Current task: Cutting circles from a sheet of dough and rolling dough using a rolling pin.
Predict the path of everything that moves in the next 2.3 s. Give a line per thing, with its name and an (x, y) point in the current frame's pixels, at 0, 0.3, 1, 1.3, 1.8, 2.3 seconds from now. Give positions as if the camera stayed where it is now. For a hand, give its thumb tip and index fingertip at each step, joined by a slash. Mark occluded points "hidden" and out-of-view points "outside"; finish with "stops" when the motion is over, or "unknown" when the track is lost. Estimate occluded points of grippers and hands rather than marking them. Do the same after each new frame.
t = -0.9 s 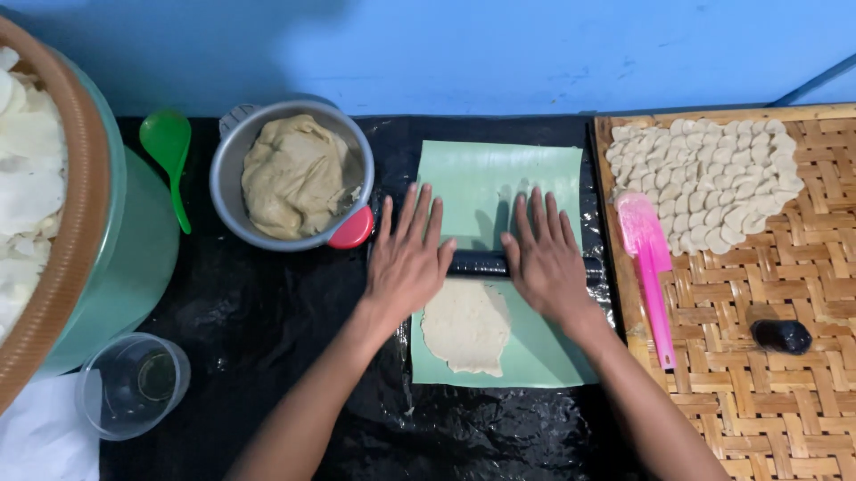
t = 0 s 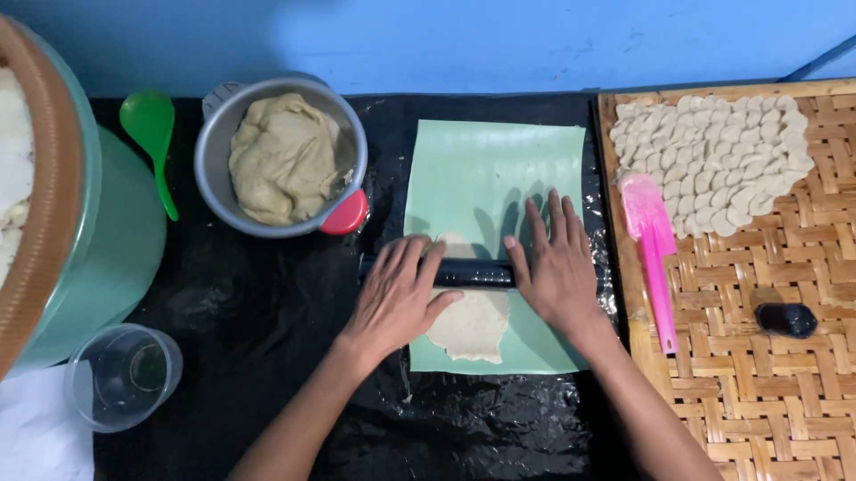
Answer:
black rolling pin: (479, 273) (480, 287) (480, 343) (478, 342) (482, 356) (483, 319)
left hand: (454, 294)/(441, 243) (445, 315)/(431, 260) (433, 359)/(439, 320) (435, 364)/(438, 321) (442, 374)/(434, 326) (461, 297)/(436, 238)
right hand: (511, 238)/(534, 200) (513, 284)/(537, 236) (529, 377)/(533, 338) (527, 368)/(541, 325) (522, 372)/(532, 331) (520, 300)/(538, 253)

